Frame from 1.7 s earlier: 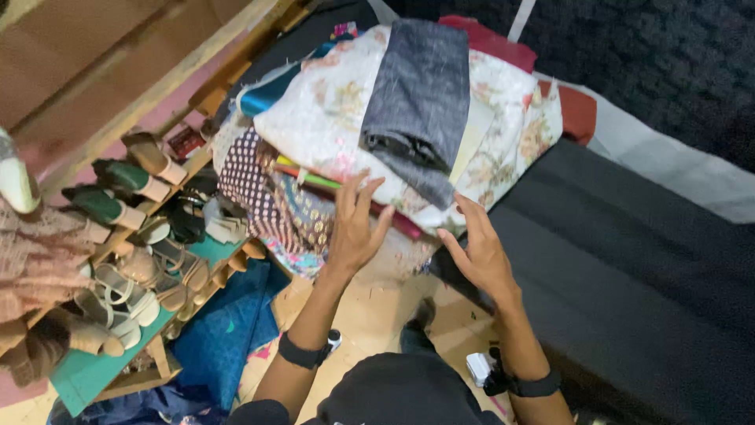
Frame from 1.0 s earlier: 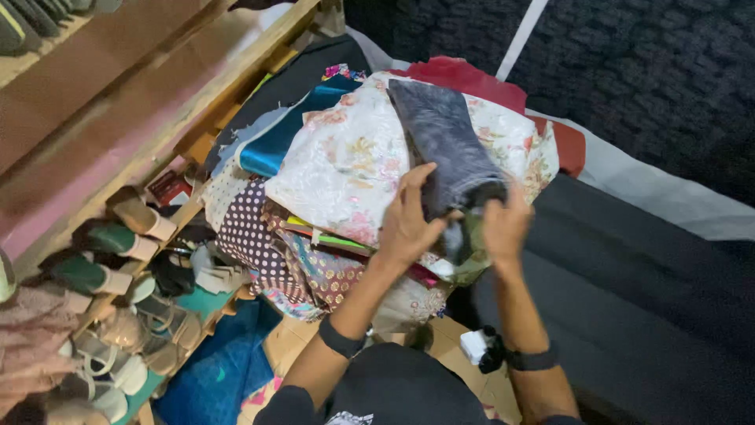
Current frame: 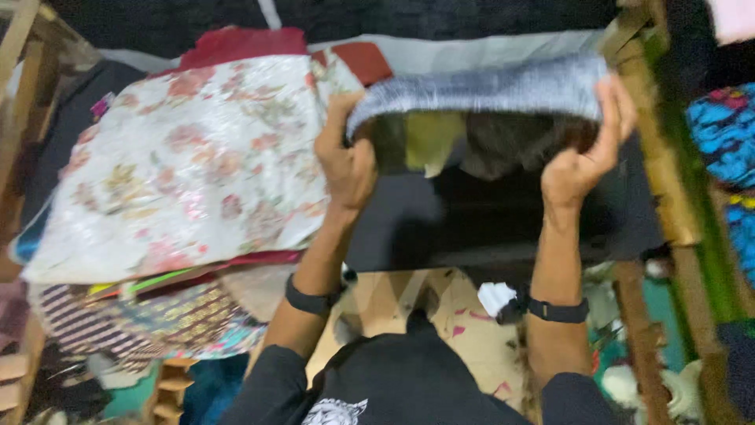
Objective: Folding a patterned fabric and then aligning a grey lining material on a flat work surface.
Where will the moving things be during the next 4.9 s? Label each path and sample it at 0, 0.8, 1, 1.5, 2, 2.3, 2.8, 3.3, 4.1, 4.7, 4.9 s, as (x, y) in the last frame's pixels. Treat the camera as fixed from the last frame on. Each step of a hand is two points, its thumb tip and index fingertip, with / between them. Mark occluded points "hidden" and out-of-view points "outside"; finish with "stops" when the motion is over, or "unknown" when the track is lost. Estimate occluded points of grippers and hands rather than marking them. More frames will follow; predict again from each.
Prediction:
grey patterned fabric with cream backing: (478, 100) (474, 113) (487, 84) (433, 106) (469, 52) (492, 35) (469, 131) (448, 146) (435, 104) (376, 137) (414, 130)
left hand: (359, 133)/(367, 97) (510, 177)/(509, 160) (477, 154)/(473, 138) (458, 106)/(461, 101) (469, 28)/(470, 32) (418, 21)/(429, 10) (394, 117)/(383, 123) (384, 173)/(394, 136) (309, 86)/(295, 78) (200, 152)/(195, 135) (342, 167)/(290, 104)
right hand: (570, 137)/(604, 88) (505, 134)/(511, 109) (512, 66)/(501, 52) (481, 164)/(493, 114) (538, 70)/(527, 63) (551, 49)/(566, 36) (483, 204)/(481, 196) (483, 146)/(476, 117) (591, 123)/(601, 101) (534, 127)/(534, 116) (528, 120)/(524, 105)

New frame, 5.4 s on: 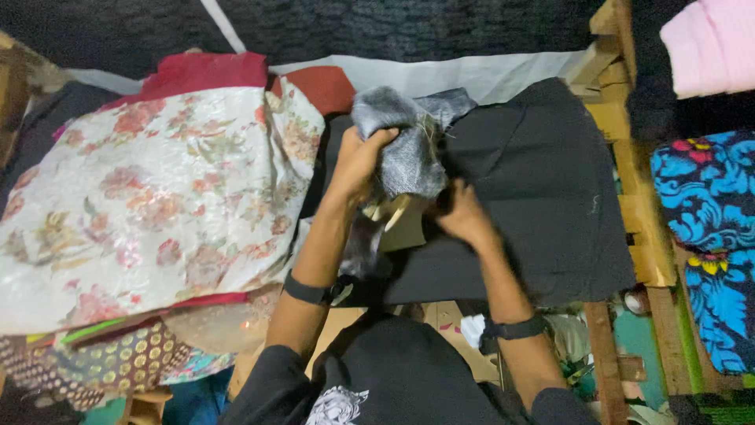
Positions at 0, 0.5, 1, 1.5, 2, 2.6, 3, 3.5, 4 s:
grey patterned fabric with cream backing: (399, 165) (418, 132) (428, 181) (497, 48) (464, 142) (471, 150) (454, 176) (455, 179) (449, 191)
left hand: (393, 133)/(397, 128) (365, 123)/(396, 103) (354, 178)/(357, 167) (331, 33)/(332, 4) (386, 103)/(370, 82) (397, 150)/(400, 150) (397, 205)/(381, 189) (367, 194)/(349, 165) (373, 240)/(356, 203)
right hand: (433, 208)/(445, 185) (430, 201)/(426, 182) (541, 168)/(529, 165) (692, 121)/(670, 75) (582, 133)/(568, 123) (554, 163)/(546, 155) (523, 196)/(501, 194) (507, 211)/(532, 198) (502, 230)/(525, 217)

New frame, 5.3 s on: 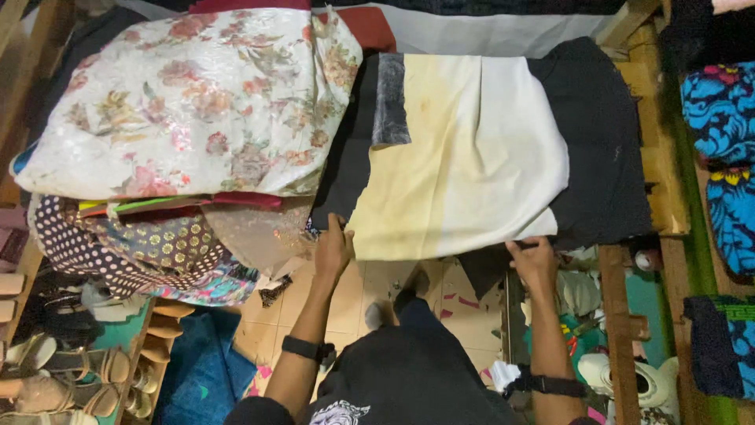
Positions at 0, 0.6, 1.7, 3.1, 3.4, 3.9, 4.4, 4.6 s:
grey patterned fabric with cream backing: (458, 159) (469, 152) (479, 150) (491, 132) (481, 124) (503, 127) stops
left hand: (349, 232)/(338, 223) (439, 240)/(448, 217) (514, 106)/(510, 105) (545, 59)/(555, 47) (518, 69)/(536, 59) (569, 64)/(601, 38) (511, 108)/(511, 88) (464, 115)/(456, 106)
right hand: (507, 248)/(528, 244) (542, 204)/(561, 197) (551, 124)/(551, 125) (569, 100)/(581, 99) (552, 76)/(554, 73) (601, 121)/(613, 126) (534, 95)/(546, 86) (477, 111)/(481, 109)

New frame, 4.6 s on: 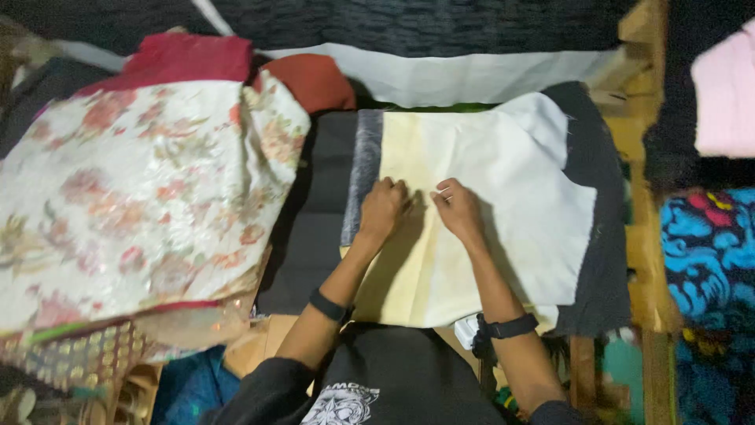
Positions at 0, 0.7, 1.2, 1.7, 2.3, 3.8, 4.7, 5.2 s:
grey patterned fabric with cream backing: (460, 213) (427, 230) (437, 225) (453, 230) (452, 261) (455, 274) (466, 252) (463, 228)
left hand: (415, 206)/(408, 192) (307, 222)/(309, 216) (350, 271)/(342, 243) (361, 340)/(362, 307) (349, 360)/(349, 350) (322, 378)/(288, 372) (341, 293)/(336, 269) (354, 288)/(341, 285)
right hand: (433, 195)/(440, 189) (335, 209)/(331, 185) (397, 276)/(408, 247) (468, 324)/(493, 310) (509, 354)/(528, 342) (563, 362)/(578, 357) (547, 313)/(575, 293) (525, 320)/(535, 304)

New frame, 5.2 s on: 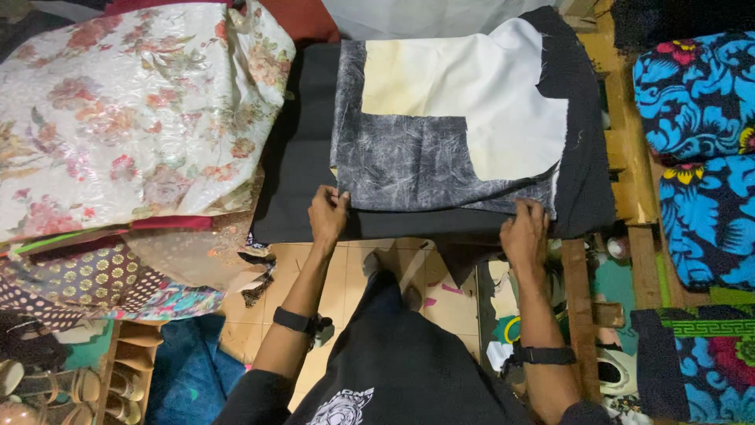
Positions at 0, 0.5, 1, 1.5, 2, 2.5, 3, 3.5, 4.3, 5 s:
grey patterned fabric with cream backing: (448, 128) (449, 128) (448, 140) (447, 148) (446, 148) (449, 148) (451, 147) (444, 120) (437, 89) (433, 95)
left hand: (349, 194)/(337, 196) (340, 196)/(331, 193) (336, 205)/(317, 188) (337, 219)/(316, 205) (369, 255)/(366, 216) (361, 245)/(361, 234) (342, 233)/(347, 224) (328, 163)/(326, 161) (344, 121)/(345, 108) (340, 132)/(322, 114)
right hand: (512, 216)/(520, 201) (528, 217)/(528, 210) (535, 234)/(532, 226) (529, 232)/(527, 222) (511, 223)/(522, 214) (496, 246)/(493, 230) (531, 243)/(529, 232) (551, 181)/(556, 176) (484, 124)/(488, 111) (522, 139)/(539, 129)

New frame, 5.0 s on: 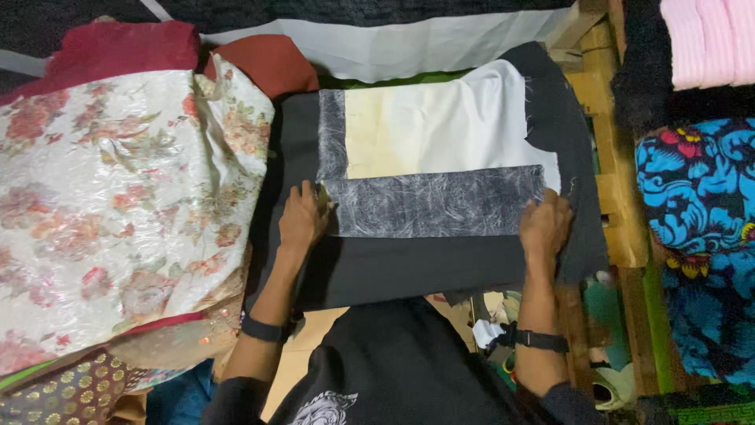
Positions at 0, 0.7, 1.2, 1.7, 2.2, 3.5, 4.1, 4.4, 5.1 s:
grey patterned fabric with cream backing: (434, 159) (453, 175) (459, 174) (445, 163) (450, 168) (459, 174) (456, 181) (457, 184) (438, 221)
left hand: (333, 205)/(312, 186) (403, 258)/(402, 230) (418, 234)/(407, 215) (483, 185)/(480, 171) (477, 197)/(471, 192) (385, 243)/(392, 222) (371, 240)/(380, 225) (346, 244)/(356, 223) (337, 304)/(348, 284)
right hand: (529, 203)/(547, 191) (553, 228)/(564, 226) (553, 208)/(558, 187) (541, 199)/(549, 191) (553, 202)/(562, 202) (485, 246)/(487, 228) (509, 250)/(505, 239) (518, 259)/(514, 239) (525, 305)/(515, 292)

